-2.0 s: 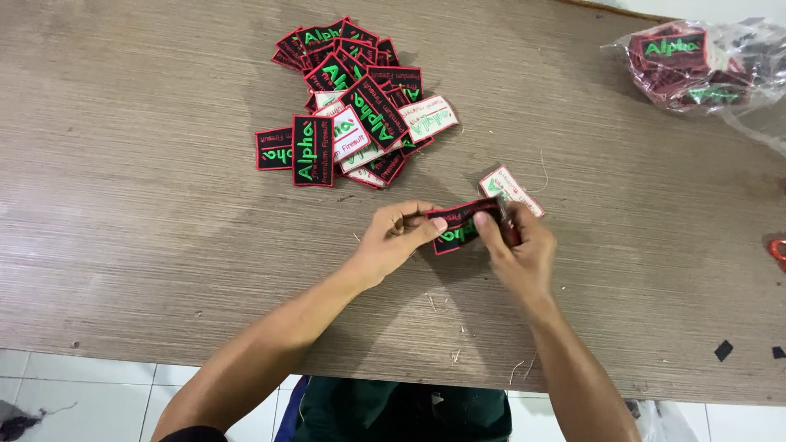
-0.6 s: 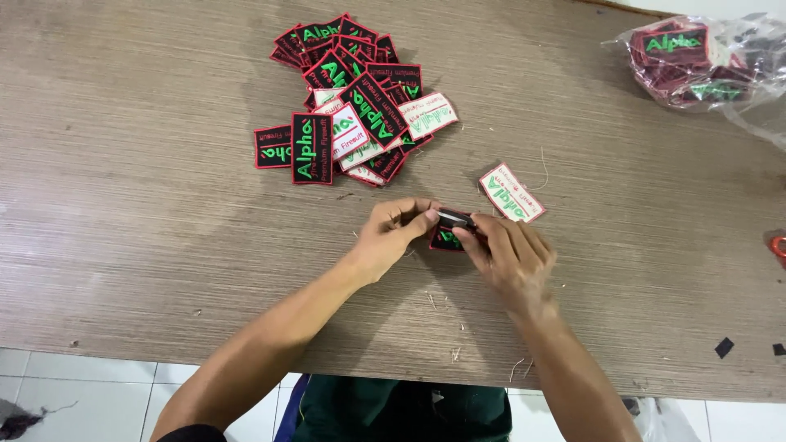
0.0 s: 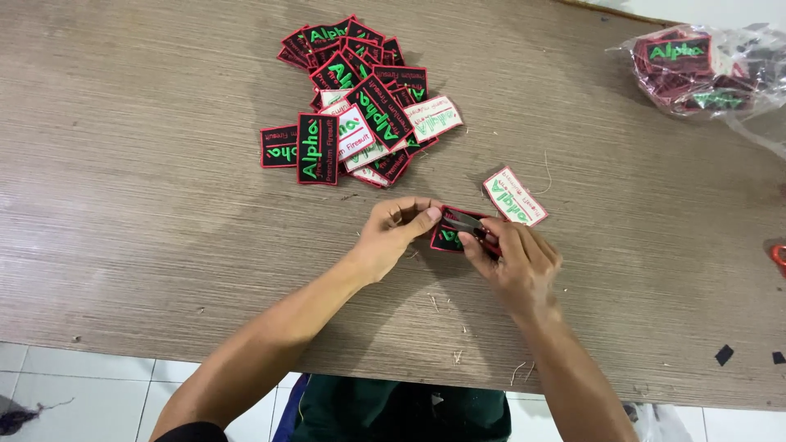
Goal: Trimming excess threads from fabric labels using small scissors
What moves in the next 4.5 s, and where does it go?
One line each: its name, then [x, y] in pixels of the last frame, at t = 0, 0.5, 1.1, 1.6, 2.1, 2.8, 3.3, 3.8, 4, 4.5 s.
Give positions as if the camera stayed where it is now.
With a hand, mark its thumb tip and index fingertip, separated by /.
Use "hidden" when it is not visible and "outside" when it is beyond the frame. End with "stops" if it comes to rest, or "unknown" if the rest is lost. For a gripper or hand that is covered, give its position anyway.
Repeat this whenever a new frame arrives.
black and red Alpha fabric label with white back: [461, 233] [463, 240] [467, 215] [464, 229] [466, 254] [463, 238] [456, 216] [449, 233] [453, 238] [441, 194]
small red-handled thread snips: [475, 230] [473, 229] [516, 226] [533, 211] [491, 238] [509, 228] [508, 228] [505, 229] [522, 226] [489, 228]
left hand: [442, 209]/[448, 206] [450, 217]/[453, 214] [427, 190]/[439, 192] [452, 230]/[455, 220] [453, 254]/[457, 248] [454, 235]/[458, 227] [445, 215]/[446, 207] [445, 213]/[456, 208] [455, 229]/[454, 216] [430, 200]/[422, 196]
right hand: [462, 234]/[484, 225] [463, 231]/[480, 227] [487, 218]/[492, 234] [496, 210]/[489, 194] [452, 232]/[461, 219] [475, 229]/[485, 221] [475, 225]/[484, 233] [481, 215]/[485, 226] [487, 212]/[491, 218] [461, 228]/[468, 228]

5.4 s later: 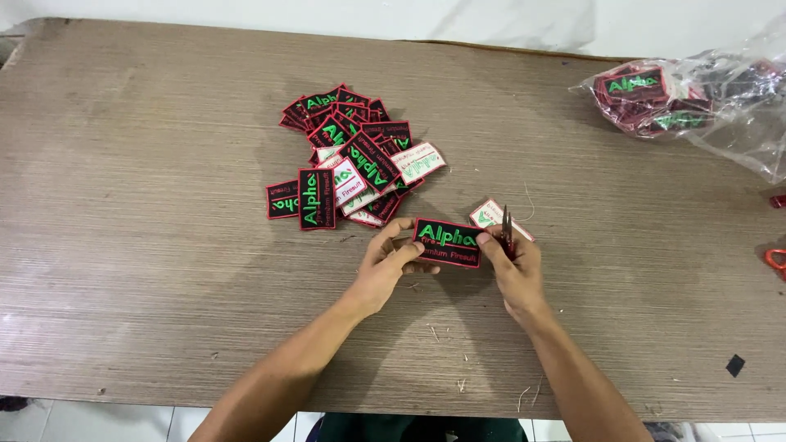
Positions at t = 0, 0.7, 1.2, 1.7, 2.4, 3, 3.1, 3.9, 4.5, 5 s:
black and red Alpha fabric label with white back: [447, 243] [436, 266] [435, 261] [421, 240] stops
small red-handled thread snips: [507, 235] [481, 247] [466, 237] [461, 235] [456, 242] [457, 247] stops
left hand: [423, 244]/[426, 223] [436, 266]/[441, 248] [432, 264]/[441, 245] [417, 237]/[413, 220] [419, 241]/[417, 222] [418, 242]/[410, 207] [416, 242]/[410, 207] [422, 240]/[413, 201] [422, 241]/[415, 204] [430, 243]/[419, 204]
right hand: [475, 233]/[476, 239] [457, 243]/[456, 251] [449, 235]/[455, 247] [448, 240]/[463, 221] [440, 245]/[461, 234] [440, 248]/[461, 239] [439, 249]/[460, 242] [444, 245]/[461, 243] [445, 245]/[464, 242] [442, 248]/[457, 244]

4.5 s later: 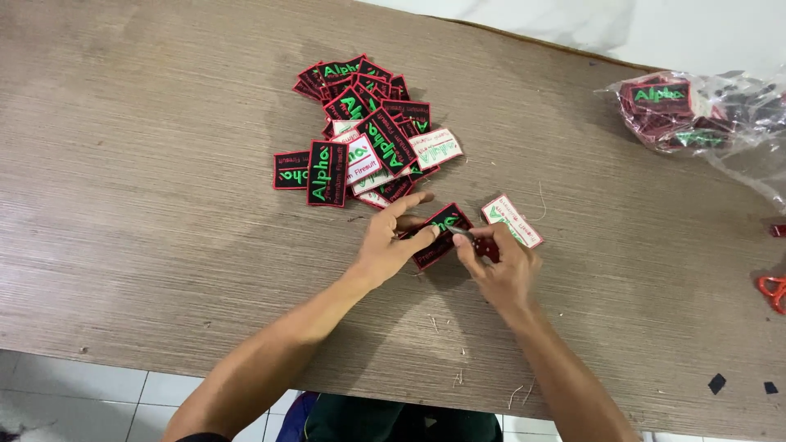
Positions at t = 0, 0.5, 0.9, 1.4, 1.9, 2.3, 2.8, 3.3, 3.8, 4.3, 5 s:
small red-handled thread snips: [478, 242] [473, 241] [471, 238] [473, 235] [488, 234] [476, 240] [487, 238] [501, 233] [478, 237] stops
left hand: [435, 230]/[431, 191] [444, 233]/[436, 191] [440, 226]/[439, 203] [438, 230]/[438, 204] [442, 232]/[443, 209] [445, 237]/[441, 198] [444, 238]/[437, 194] [448, 237]/[452, 205] [443, 227]/[441, 209] [444, 232]/[442, 210] [439, 235]/[435, 206]
right hand: [458, 236]/[476, 236] [453, 239]/[468, 237] [457, 239]/[479, 231] [458, 238]/[482, 230] [471, 236]/[487, 230] [458, 238]/[475, 235] [469, 233]/[480, 233] [490, 234]/[499, 224] [465, 241]/[487, 236] [459, 244]/[483, 236] [460, 242]/[489, 233]

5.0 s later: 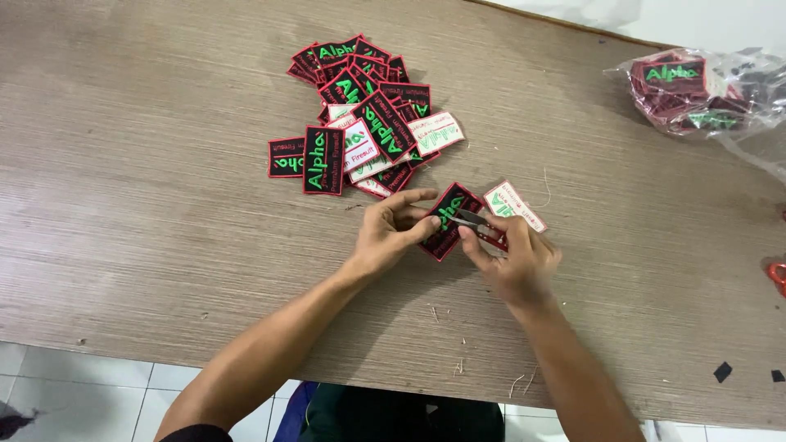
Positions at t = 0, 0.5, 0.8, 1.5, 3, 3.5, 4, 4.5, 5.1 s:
black and red Alpha fabric label with white back: [448, 221] [449, 222] [449, 226] [449, 224] [457, 202] [457, 199] [453, 205] stops
small red-handled thread snips: [483, 228] [480, 230] [481, 235] [480, 232] [499, 223] [484, 219] [479, 226] [484, 229] [486, 232]
left hand: [438, 222]/[435, 193] [438, 224]/[435, 195] [441, 226]/[439, 196] [436, 223]/[431, 192] [450, 220]/[448, 213] [443, 217]/[444, 209] [445, 220]/[443, 232] [444, 225]/[449, 225] [443, 227]/[449, 225]
right hand: [460, 230]/[490, 220] [460, 231]/[488, 227] [459, 231]/[486, 226] [461, 235]/[486, 227] [490, 219]/[504, 213] [471, 223]/[491, 217] [461, 228]/[483, 221] [463, 231]/[488, 222] [469, 228]/[486, 228]

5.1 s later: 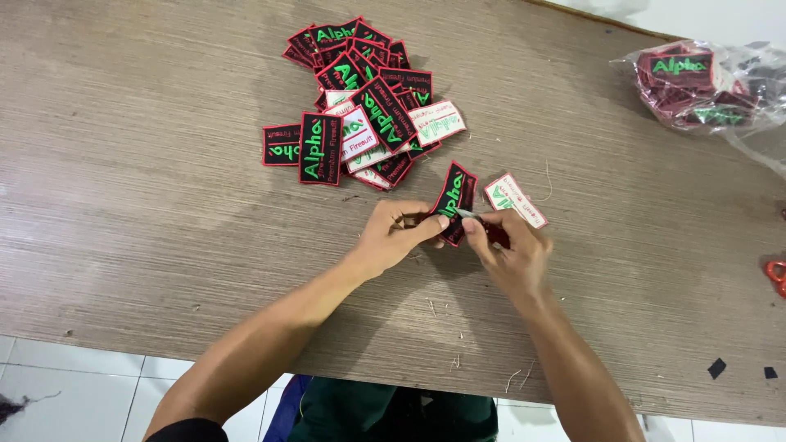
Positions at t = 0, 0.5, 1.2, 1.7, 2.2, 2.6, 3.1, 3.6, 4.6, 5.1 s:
black and red Alpha fabric label with white back: [454, 203] [460, 199] [459, 194] [454, 192] [456, 194] [456, 196] [460, 202] [463, 201] [467, 200] [459, 221]
small red-handled thread snips: [486, 226] [739, 261] [640, 204] [484, 215] [483, 215] [481, 220] [506, 218] [510, 218] [528, 201] [532, 228]
left hand: [443, 221]/[449, 219] [448, 216]/[451, 221] [445, 212]/[449, 207] [438, 209]/[440, 203] [442, 211]/[446, 205] [442, 210]/[441, 212] [455, 211]/[454, 219] [436, 195]/[444, 194] [443, 209]/[442, 210] [429, 208]/[436, 208]
right hand: [469, 222]/[486, 222] [770, 302]/[742, 251] [617, 196]/[632, 193] [467, 217]/[492, 211] [465, 218]/[491, 211] [462, 222]/[484, 215] [479, 212]/[502, 201] [483, 203]/[491, 224] [506, 195]/[505, 196] [501, 224]/[498, 217]

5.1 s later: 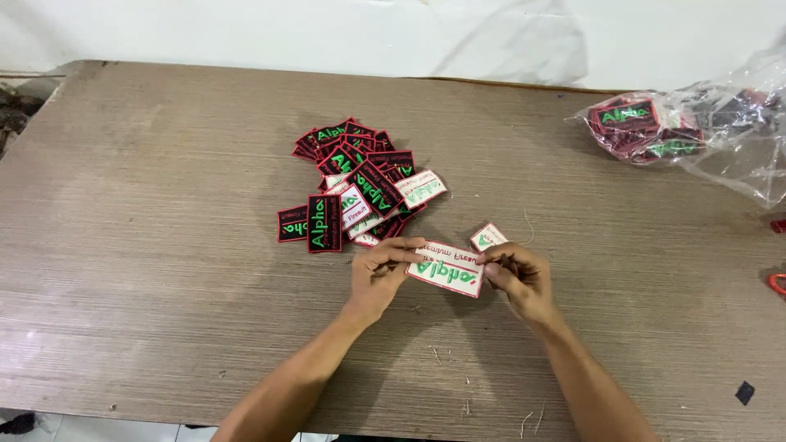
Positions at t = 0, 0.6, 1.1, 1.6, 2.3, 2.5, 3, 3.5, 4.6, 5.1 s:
black and red Alpha fabric label with white back: [446, 268] [447, 261] [441, 262] [433, 262] [438, 264] [437, 262] [439, 265] [440, 263] [439, 264] [425, 257]
small red-handled thread snips: [512, 266] [503, 249] [677, 277] [711, 257] [465, 263] [467, 266] [467, 266] [472, 269] [497, 257] [490, 271]
left hand: [417, 259]/[422, 258] [416, 258]/[425, 233] [435, 267]/[434, 272] [428, 260]/[427, 277] [433, 264]/[429, 276] [433, 262]/[428, 276] [437, 264]/[431, 278] [437, 265]/[432, 281] [441, 269]/[437, 271] [436, 265]/[431, 268]
right hand: [484, 266]/[481, 261] [475, 255]/[486, 256] [731, 279]/[658, 283] [727, 241]/[713, 257] [452, 264]/[470, 259] [456, 266]/[471, 262] [455, 267]/[473, 263] [452, 270]/[473, 265] [472, 261]/[488, 252] [474, 267]/[482, 261]

